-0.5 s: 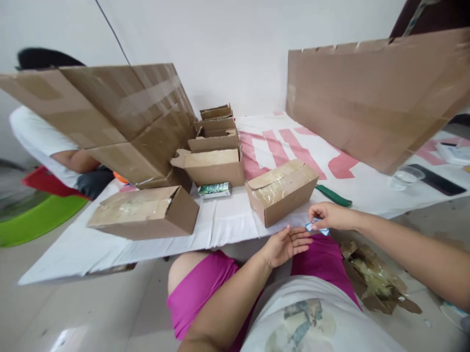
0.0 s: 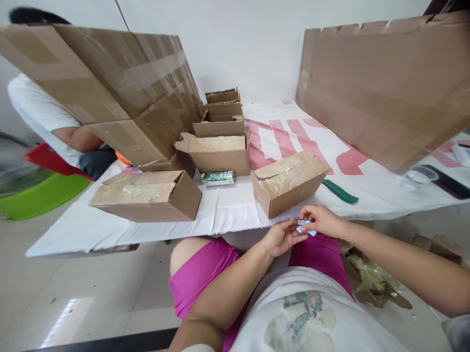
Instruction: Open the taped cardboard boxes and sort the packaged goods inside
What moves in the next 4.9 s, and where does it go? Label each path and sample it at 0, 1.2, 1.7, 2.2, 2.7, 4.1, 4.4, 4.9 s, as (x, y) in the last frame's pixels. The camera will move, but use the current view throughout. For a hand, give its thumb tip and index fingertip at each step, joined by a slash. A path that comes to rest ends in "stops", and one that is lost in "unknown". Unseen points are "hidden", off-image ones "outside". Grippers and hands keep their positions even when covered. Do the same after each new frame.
small blue and white packet: (305, 227) (135, 219) hidden hidden hidden hidden hidden hidden
small taped cardboard box: (289, 183) (289, 183) (289, 183) (289, 183) (289, 183) (280, 185) (278, 185) (275, 185)
green utility knife: (340, 192) (340, 192) (340, 192) (340, 192) (340, 192) (340, 192) (340, 192) (332, 186)
left hand: (294, 219)/(301, 222) (141, 216)/(137, 213) unknown

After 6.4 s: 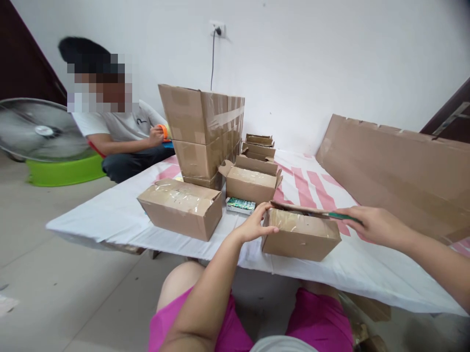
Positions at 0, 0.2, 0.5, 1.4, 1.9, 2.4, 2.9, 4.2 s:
green utility knife: (342, 217) (358, 216) (344, 249) hidden hidden (358, 261) stops
white snack pouch with chocolate pictures: hidden hidden hidden (304, 225) (304, 225) (304, 225) (304, 225) (346, 201)
left hand: (279, 231)/(277, 209) (279, 230)/(277, 207) (277, 223)/(275, 208) (284, 249)/(280, 203) (282, 253)/(277, 200) (276, 254)/(274, 201) (278, 245)/(274, 199) (274, 244)/(270, 198)
right hand: (345, 218)/(335, 211) (355, 222)/(352, 215) (338, 245)/(338, 242) (327, 254)/(323, 244) (323, 254)/(319, 243) (330, 232)/(331, 232) (331, 229)/(332, 228) (366, 210)/(370, 211)

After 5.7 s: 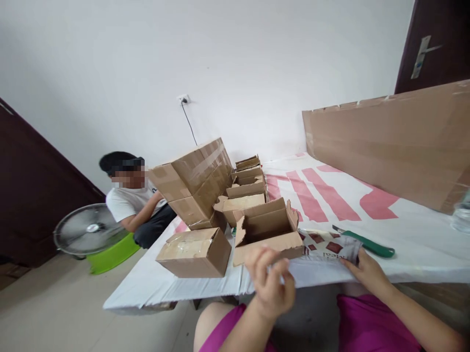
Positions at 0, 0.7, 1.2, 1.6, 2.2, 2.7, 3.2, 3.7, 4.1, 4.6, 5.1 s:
small taped cardboard box: (267, 233) (267, 233) (267, 233) (267, 233) (267, 233) (248, 238) (250, 234) (249, 226) (248, 215) (241, 214) (241, 214)
white snack pouch with chocolate pictures: (330, 245) (339, 178) (329, 188) (320, 253) (270, 260) (247, 267) (253, 255) (254, 247) (251, 234) (245, 228) (244, 228)
small taped cardboard box: (195, 253) (195, 253) (195, 253) (195, 253) (195, 253) (195, 253) (195, 253) (195, 253) (195, 253) (195, 253) (208, 254)
left hand: (284, 270)/(291, 262) (321, 193)/(308, 181) (313, 202)/(304, 193) (310, 284)/(301, 267) (258, 276)/(253, 268) (246, 279)/(229, 264) (258, 268)/(245, 250) (259, 258)/(246, 241) (257, 242)/(244, 227) (255, 238)/(249, 226) (182, 259)/(168, 255)
right hand: (341, 257)/(346, 250) (354, 192)/(352, 183) (333, 200)/(323, 187) (322, 252)/(314, 241) (280, 262)/(281, 248) (283, 266)/(277, 251) (285, 262)/(280, 246) (284, 262)/(278, 248) (285, 263)/(279, 252) (283, 263)/(281, 257) (283, 263)/(281, 257)

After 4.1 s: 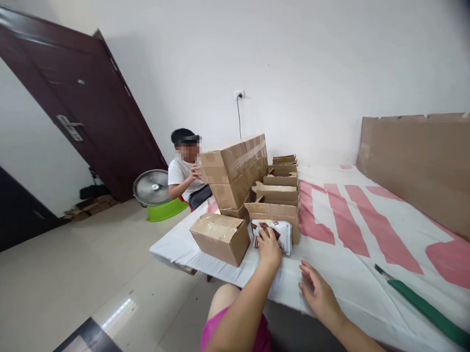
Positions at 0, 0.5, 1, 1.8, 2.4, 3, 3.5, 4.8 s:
small taped cardboard box: (220, 238) (220, 238) (230, 241) (324, 265) (321, 267) (325, 264) (340, 259) (333, 266)
small taped cardboard box: hidden (179, 228) (179, 228) (179, 228) (202, 241) (218, 232) stops
left hand: (277, 248)/(268, 228) (278, 244)/(275, 229) (209, 237)/(200, 229) (227, 236)/(217, 225) (201, 251)/(195, 243) (296, 277)/(284, 247) (311, 282)/(295, 244) (298, 255)/(292, 239)
right hand: (303, 282)/(299, 268) (301, 282)/(300, 274) (301, 282)/(300, 274) (346, 301)/(352, 292) (341, 298)/(353, 302) (343, 297)/(354, 294) unknown

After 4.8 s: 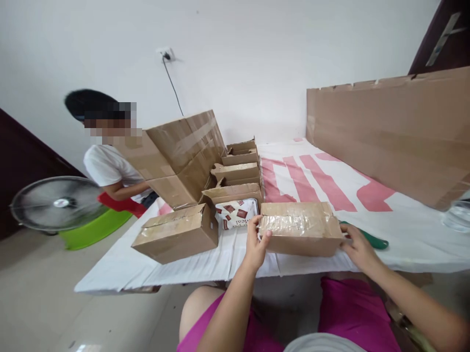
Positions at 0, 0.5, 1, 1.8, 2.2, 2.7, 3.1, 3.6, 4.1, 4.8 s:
green utility knife: (369, 238) (331, 225) (280, 209) (323, 210) (326, 205) (320, 185) (291, 209) (317, 210) (354, 184) (361, 219)
left hand: (269, 230)/(261, 217) (273, 233)/(263, 220) (273, 231)/(263, 219) (272, 228)/(263, 219) (269, 225)/(264, 213) (272, 225)/(268, 212) (273, 225)/(268, 212) (273, 226)/(269, 213) (273, 224)/(268, 210) (275, 246)/(267, 213)

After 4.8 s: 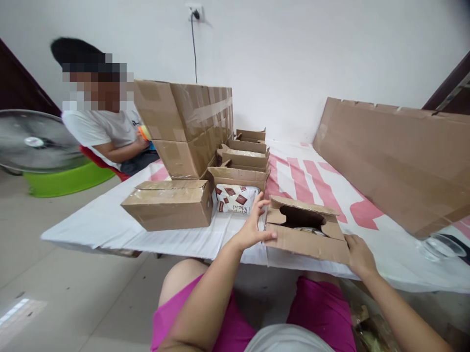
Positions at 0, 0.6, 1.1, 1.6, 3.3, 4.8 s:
green utility knife: (356, 229) (353, 254) hidden hidden (352, 250) (352, 250)
small taped cardboard box: (305, 230) (310, 232) (306, 233) (305, 233) (308, 228) (272, 218)
teal snack packet: (312, 231) (312, 231) (312, 231) (312, 231) (306, 232) (322, 253)
left hand: (276, 236)/(271, 204) (281, 250)/(272, 200) (272, 251)/(273, 204) (285, 251)/(268, 196) (282, 252)/(268, 196) (231, 204)/(254, 202)
right hand: (341, 244)/(338, 236) (351, 233)/(347, 229) (325, 253)/(321, 239) (313, 248)/(304, 228) (318, 218)/(315, 225) (324, 257)/(318, 240)

